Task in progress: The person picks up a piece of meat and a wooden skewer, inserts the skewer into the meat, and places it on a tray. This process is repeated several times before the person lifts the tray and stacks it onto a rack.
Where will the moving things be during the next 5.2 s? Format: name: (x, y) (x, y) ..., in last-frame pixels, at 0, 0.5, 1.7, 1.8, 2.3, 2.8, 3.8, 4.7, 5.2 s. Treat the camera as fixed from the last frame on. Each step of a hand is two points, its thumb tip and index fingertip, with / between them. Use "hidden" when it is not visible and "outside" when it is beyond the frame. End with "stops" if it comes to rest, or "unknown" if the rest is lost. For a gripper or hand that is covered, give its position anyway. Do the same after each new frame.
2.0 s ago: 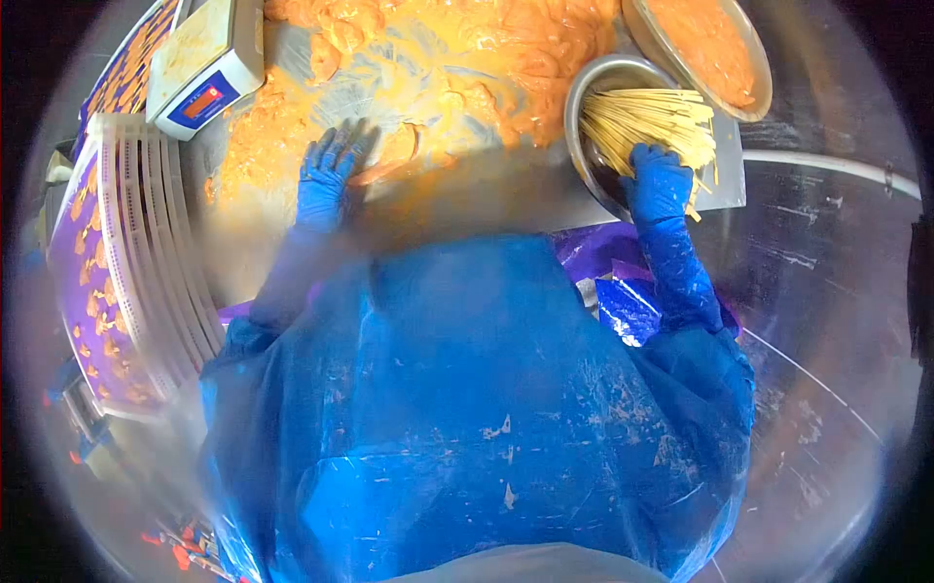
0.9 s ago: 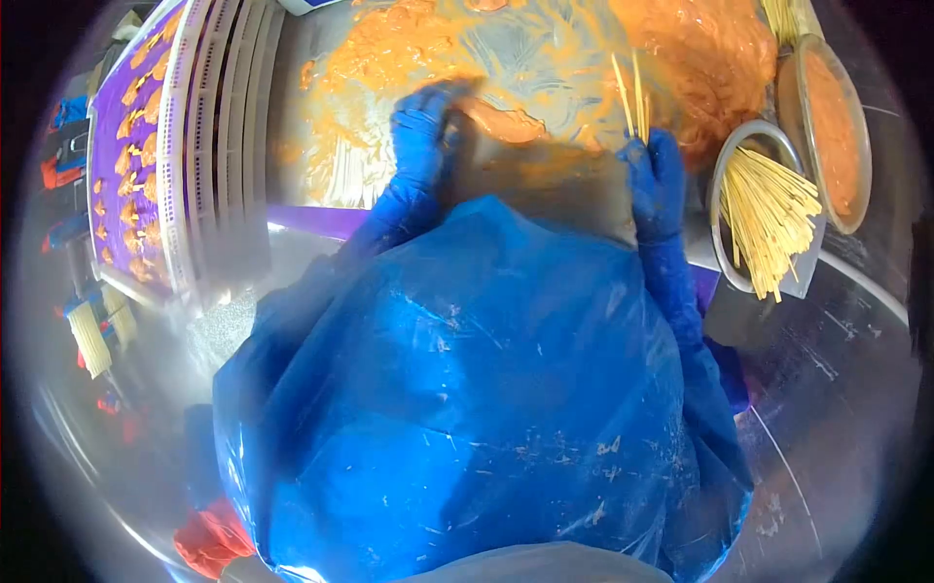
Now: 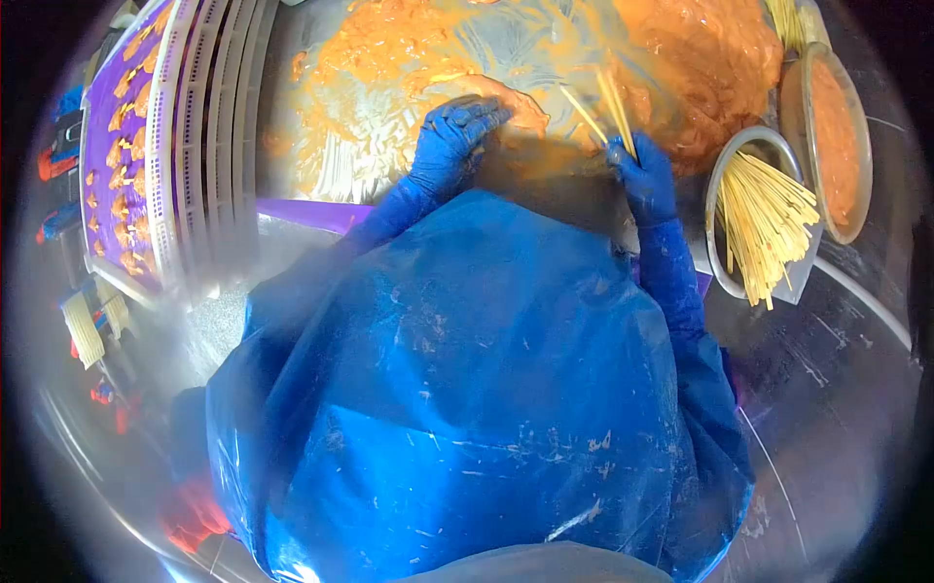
bunch of wooden skewers: (616, 111) (601, 125) (577, 115) (574, 115) (555, 104) (551, 99) (586, 111) (569, 93) (573, 93)
marinated meat strip: (511, 102) (520, 103) (524, 112) (524, 112) (526, 115) (519, 110) (515, 106) (521, 105) (500, 99)
wooden skewer: (584, 115) (575, 138) (561, 137) (558, 135) (550, 130) (549, 127) (558, 136) (554, 126) (590, 114)
left hand: (485, 140)/(513, 118) (518, 127)/(531, 116) (505, 116)/(517, 100) (507, 118)/(516, 101) (509, 120)/(517, 100) (494, 105)/(496, 93) (478, 104)/(487, 92) (491, 109)/(507, 94) (550, 175)/(581, 143)
right hand: (612, 146)/(609, 141) (605, 155)/(610, 155) (581, 146)/(586, 148) (579, 144)/(585, 145) (560, 132)/(571, 133) (553, 128)/(566, 132) (583, 151)/(582, 154) (570, 134)/(572, 138) (573, 131)/(574, 132)

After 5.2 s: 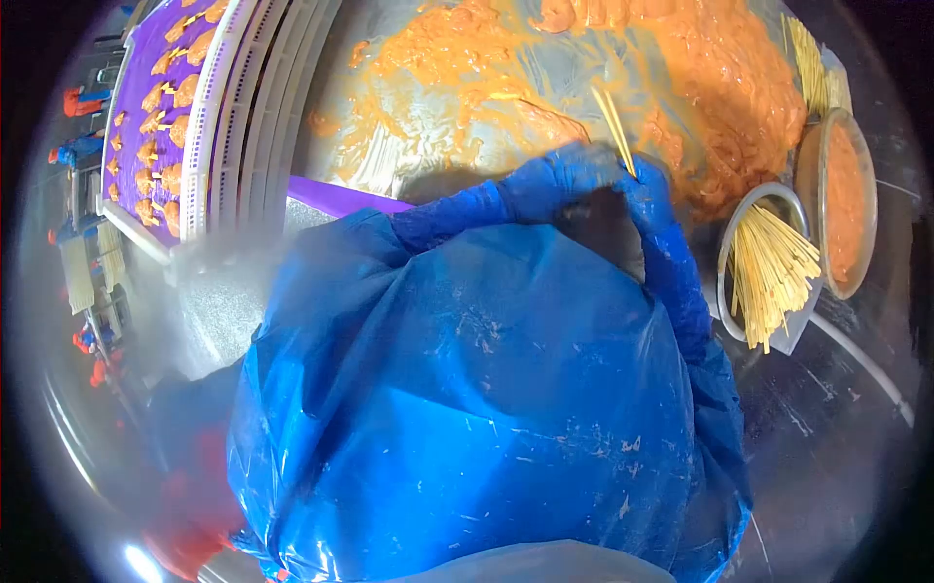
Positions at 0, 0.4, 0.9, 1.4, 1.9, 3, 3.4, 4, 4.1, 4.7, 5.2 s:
bunch of wooden skewers: (616, 131) (688, 139) (569, 93) (647, 152) (638, 171) (657, 168) (653, 188) (646, 181) (646, 179) (641, 165) (624, 152)
marinated meat strip: (552, 125) (629, 90) (454, 93) stops
marinated meat strip: hidden (554, 10) (558, 7) (589, 90) (587, 131) (592, 145) (593, 148) (594, 154) (593, 154) (587, 157) (585, 157)
wooden skewer: (629, 151) (652, 143) (496, 124) stops
wooden skewer: hidden hidden hidden hidden hidden (642, 165) (627, 186) (617, 183) (617, 183) (618, 182) (611, 174)
left hand: (586, 203)/(619, 178) (503, 79)/(526, 43) (549, 27)/(559, 15) (565, 103)/(586, 92) (576, 135)/(589, 112) (588, 153)/(604, 135) (582, 149)/(595, 138) (585, 153)/(599, 144) (582, 156)/(599, 144) (574, 152)/(581, 138) (572, 155)/(585, 138)
right hand: (611, 166)/(611, 167) (660, 170)/(653, 171) (571, 135)/(563, 137) (648, 195)/(651, 202) (644, 205)/(653, 218) (651, 199)/(653, 204) (653, 217)/(653, 216) (643, 211)/(643, 210) (642, 209)/(642, 208) (638, 200)/(636, 200) (626, 183)/(625, 184)

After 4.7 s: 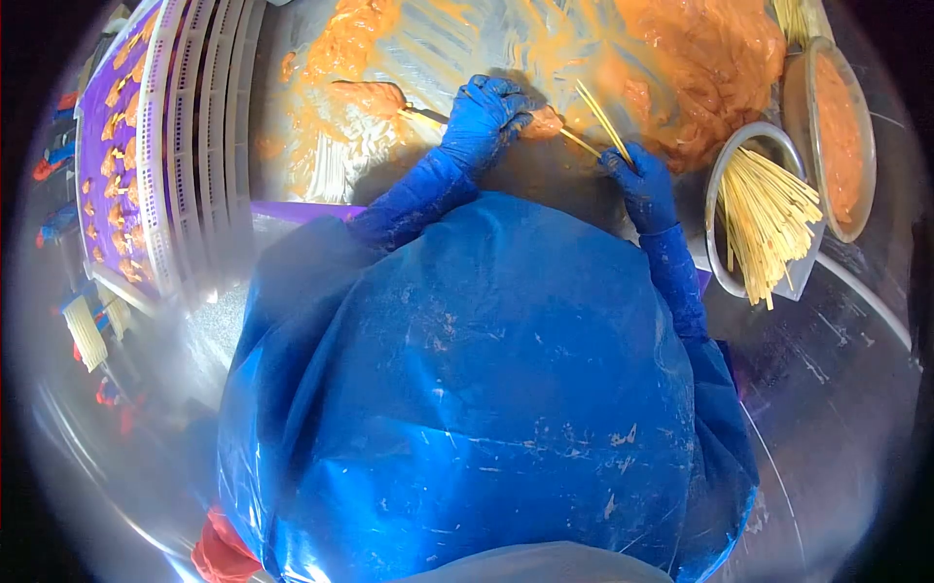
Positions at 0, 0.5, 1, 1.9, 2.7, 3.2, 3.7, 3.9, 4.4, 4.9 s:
bunch of wooden skewers: (604, 121) (581, 110) (584, 108) (561, 95) (554, 90) (546, 84) (539, 78) (594, 103) (582, 104) (611, 100)
marinated meat strip: (540, 122) (538, 123) (528, 118) (511, 112) (512, 112) (512, 113) (514, 113) (523, 115) (524, 113) (548, 127)
wooden skewer: (581, 143) (570, 136) (571, 136) (555, 126) (553, 121) (551, 115) (546, 114) (570, 125) (571, 136) (577, 133)
left hand: (525, 120)/(530, 104) (524, 123)/(535, 102) (503, 112)/(507, 96) (488, 107)/(483, 85) (489, 107)/(489, 83) (486, 109)/(487, 91) (487, 106)/(501, 86) (519, 134)/(521, 75) (553, 152)/(563, 95) (528, 119)/(518, 70)
right hand: (606, 160)/(604, 160) (589, 144)/(589, 145) (588, 142)/(587, 143) (568, 132)/(570, 134) (567, 125)/(572, 127) (560, 118)/(564, 121) (551, 114)/(551, 114) (596, 144)/(595, 148) (580, 144)/(581, 149) (585, 140)/(581, 143)

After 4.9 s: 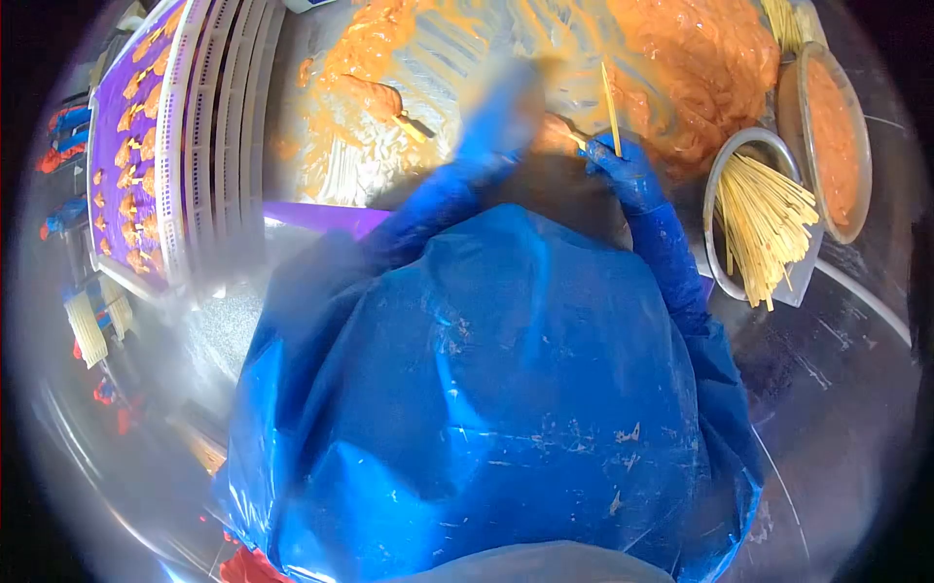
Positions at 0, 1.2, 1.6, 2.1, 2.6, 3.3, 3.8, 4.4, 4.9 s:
bunch of wooden skewers: (611, 109) hidden hidden (634, 110) (610, 98) (626, 142) (602, 146) (588, 150) (581, 144)
marinated meat strip: (552, 133) hidden hidden hidden (378, 66) stops
marinated meat strip: hidden hidden (530, 105) (530, 105) (530, 105) (530, 105) (528, 129) (527, 110) (533, 114)
wooden skewer: (579, 140) hidden hidden hidden hidden hidden (438, 77) stops
wooden skewer: hidden hidden hidden hidden hidden hidden (594, 149) (573, 157) (573, 154)
left hand: (534, 125)/(524, 80) outside outside outside (510, 81)/(514, 57) (524, 81)/(540, 66) (518, 126)/(538, 111) (523, 132)/(535, 123) (527, 135)/(536, 123)
right hand: (587, 147)/(584, 150) (604, 93)/(593, 100) (605, 94)/(594, 101) (606, 110)/(594, 119) (627, 134)/(619, 140) (635, 183)/(639, 184) (614, 179)/(626, 188) (603, 180)/(609, 180) (603, 175)/(610, 174)

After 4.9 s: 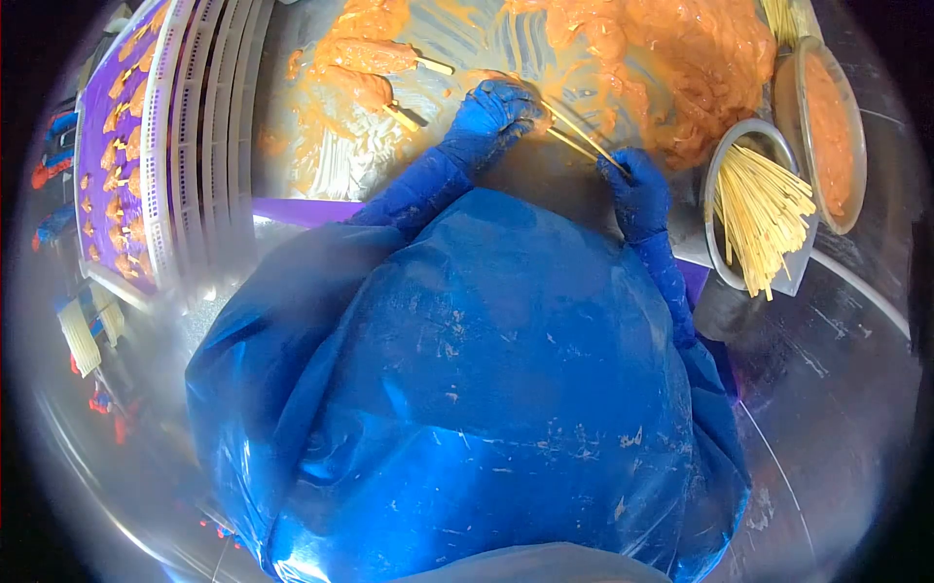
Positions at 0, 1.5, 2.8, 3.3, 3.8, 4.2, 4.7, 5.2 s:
bunch of wooden skewers: (581, 134) (555, 112) (570, 114) (563, 106) (565, 98) (564, 101) (495, 60) (637, 92)
marinated meat strip: (525, 105) (527, 112) (528, 114) (533, 115) (494, 102) (514, 109) (409, 92) (378, 77)
wooden skewer: (572, 144) (559, 130) (568, 138) (565, 134) (565, 133) (564, 133) (478, 113) (433, 103)
left hand: (526, 125)/(536, 112) (508, 111)/(515, 91) (499, 111)/(508, 100) (508, 117)/(528, 103) (550, 164)/(571, 118) (547, 150)/(539, 89) (489, 115)/(474, 65) (562, 79)/(581, 56)
right hand: (603, 165)/(611, 164) (575, 133)/(582, 135) (591, 148)/(591, 152) (583, 140)/(582, 147) (573, 136)/(571, 136) (573, 139)/(569, 138) (493, 112)/(484, 114) (648, 136)/(627, 134)

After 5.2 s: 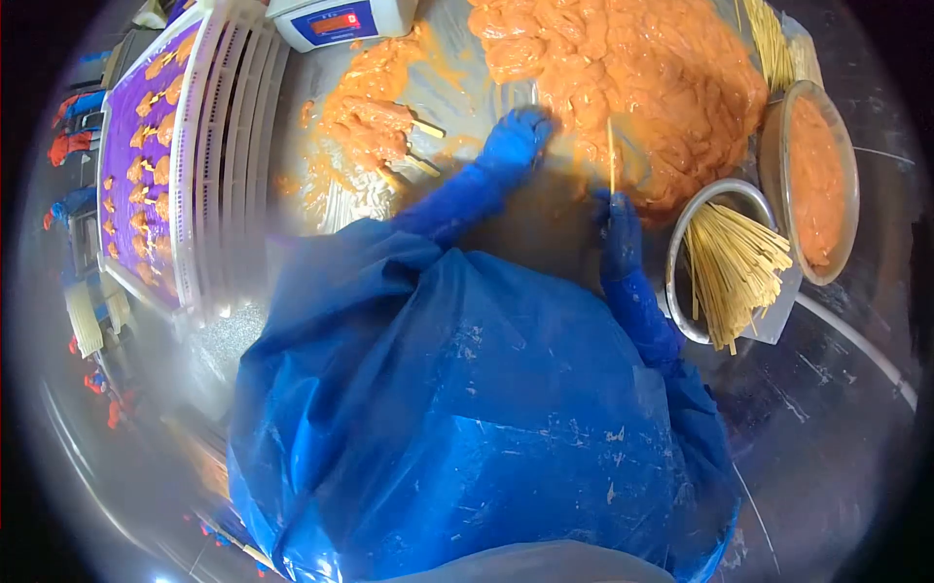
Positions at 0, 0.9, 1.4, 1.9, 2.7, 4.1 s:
bunch of wooden skewers: (611, 156) (592, 182) (589, 206) (587, 210) (581, 212) (572, 210)
marinated meat strip: (556, 128) (535, 170) (546, 185) (549, 195) (549, 197) (540, 201)
left hand: (539, 146)/(557, 124) (511, 194)/(525, 185) (533, 186)/(544, 174) (542, 192)/(554, 179) (545, 199)/(559, 181) (524, 199)/(536, 182)
right hand: (618, 200)/(599, 197) (605, 225)/(602, 212) (615, 235)/(618, 233) (612, 236)/(613, 234) (604, 232)/(608, 231) (593, 224)/(593, 224)

